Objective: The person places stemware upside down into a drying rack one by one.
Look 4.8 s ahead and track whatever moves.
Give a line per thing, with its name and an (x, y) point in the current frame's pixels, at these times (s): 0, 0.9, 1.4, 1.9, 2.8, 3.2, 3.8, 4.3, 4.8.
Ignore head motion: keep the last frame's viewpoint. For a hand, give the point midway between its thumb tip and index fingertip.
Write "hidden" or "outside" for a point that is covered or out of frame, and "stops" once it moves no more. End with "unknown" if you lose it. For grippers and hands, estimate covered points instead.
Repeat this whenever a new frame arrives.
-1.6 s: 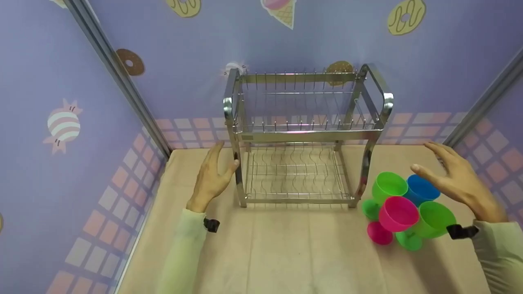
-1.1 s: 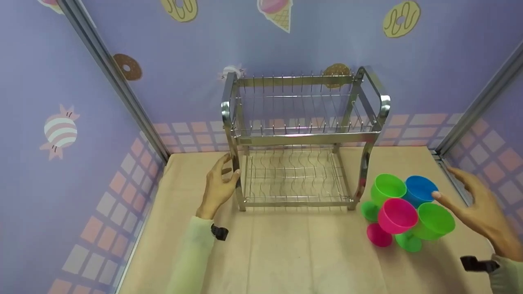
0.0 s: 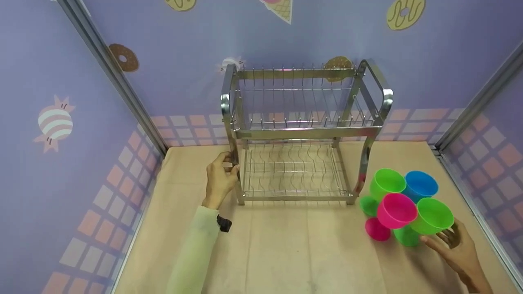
green plastic goblet: (427, 220) (428, 222) (438, 216) (461, 203) (396, 186) (375, 185) (354, 181) (340, 183) (336, 186)
left hand: (234, 158) (235, 159) (234, 158) (233, 157) (251, 162) (265, 168) (286, 174) (300, 178) (304, 180)
right hand: (429, 219) (421, 220) (432, 217) (453, 204) (396, 185) (372, 183) (348, 181) (336, 181) (331, 183)

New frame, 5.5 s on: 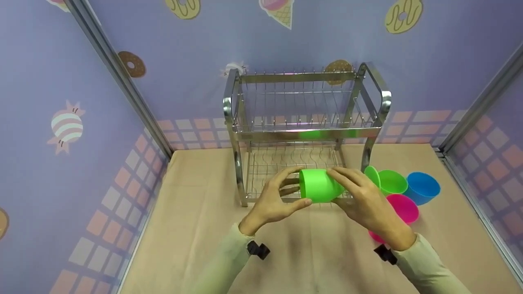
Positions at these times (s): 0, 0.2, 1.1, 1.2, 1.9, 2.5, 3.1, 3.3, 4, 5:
green plastic goblet: (330, 185) (328, 183) (328, 179) (328, 179) (331, 176) (337, 169) (343, 153) (348, 141) (353, 95) (354, 73)
left hand: (305, 181) (302, 180) (300, 180) (301, 181) (303, 177) (301, 176) (288, 174) (275, 173) (238, 160) (236, 156)
right hand: (328, 184) (330, 186) (335, 173) (336, 172) (342, 166) (350, 157) (355, 136) (360, 123) (357, 75) (352, 53)

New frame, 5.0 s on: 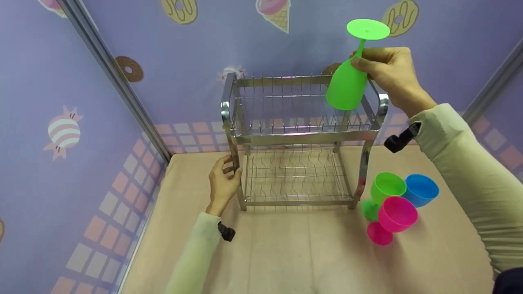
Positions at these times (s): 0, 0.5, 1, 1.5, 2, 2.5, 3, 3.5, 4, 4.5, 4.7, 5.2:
green plastic goblet: (351, 77) (349, 82) (350, 85) stops
right hand: (349, 56) (345, 62) (345, 65) (347, 67) (363, 69) (397, 100) (415, 144) (420, 185) (411, 212) (393, 217) (391, 216) (389, 215)

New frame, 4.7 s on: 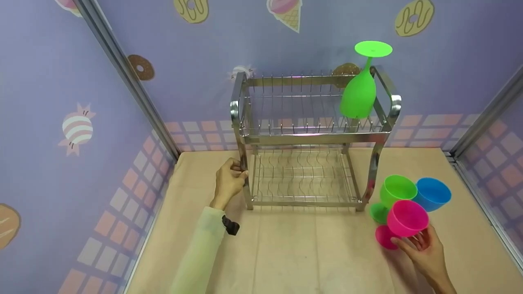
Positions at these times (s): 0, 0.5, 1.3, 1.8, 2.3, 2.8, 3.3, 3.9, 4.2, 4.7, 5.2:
pink plastic goblet: (404, 224) (404, 223) (406, 228) (407, 227) (398, 218) (383, 204) (367, 193) (351, 189) (344, 189) (344, 190) (338, 186)
left hand: (242, 167) (243, 167) (243, 167) (243, 167) (242, 167) (257, 169) (279, 177) (305, 184) (316, 184) (319, 185) (311, 183)
right hand: (401, 220) (399, 219) (401, 222) (403, 222) (397, 218) (384, 205) (363, 193) (348, 189) (342, 190) (339, 190) (343, 194)

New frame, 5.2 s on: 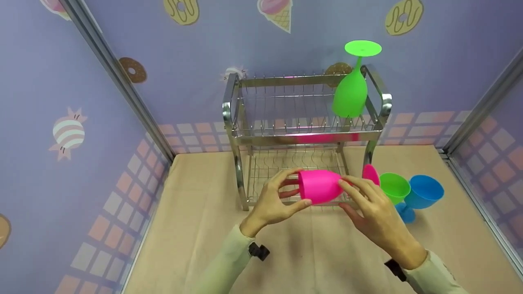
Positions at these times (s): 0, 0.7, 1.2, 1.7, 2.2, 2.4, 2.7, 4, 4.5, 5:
pink plastic goblet: (329, 185) (330, 183) (329, 181) (331, 178) (340, 163) (340, 150) (339, 133) (325, 74) (319, 78) (318, 82)
left hand: (305, 183) (303, 185) (303, 186) (303, 183) (270, 172) (252, 168) (239, 167) stops
right hand: (336, 193) (338, 185) (333, 174) (336, 170) (343, 154) (343, 139) (340, 124) (319, 62) (312, 67) (312, 70)

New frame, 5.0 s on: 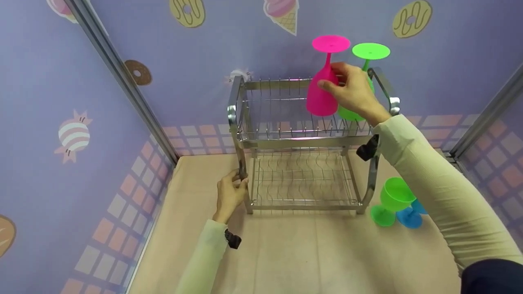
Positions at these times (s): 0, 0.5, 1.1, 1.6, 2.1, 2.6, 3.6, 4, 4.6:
right hand: (318, 73) (317, 80) (319, 80) (328, 79) (365, 86) (410, 120) (445, 178) (443, 193) (420, 199)

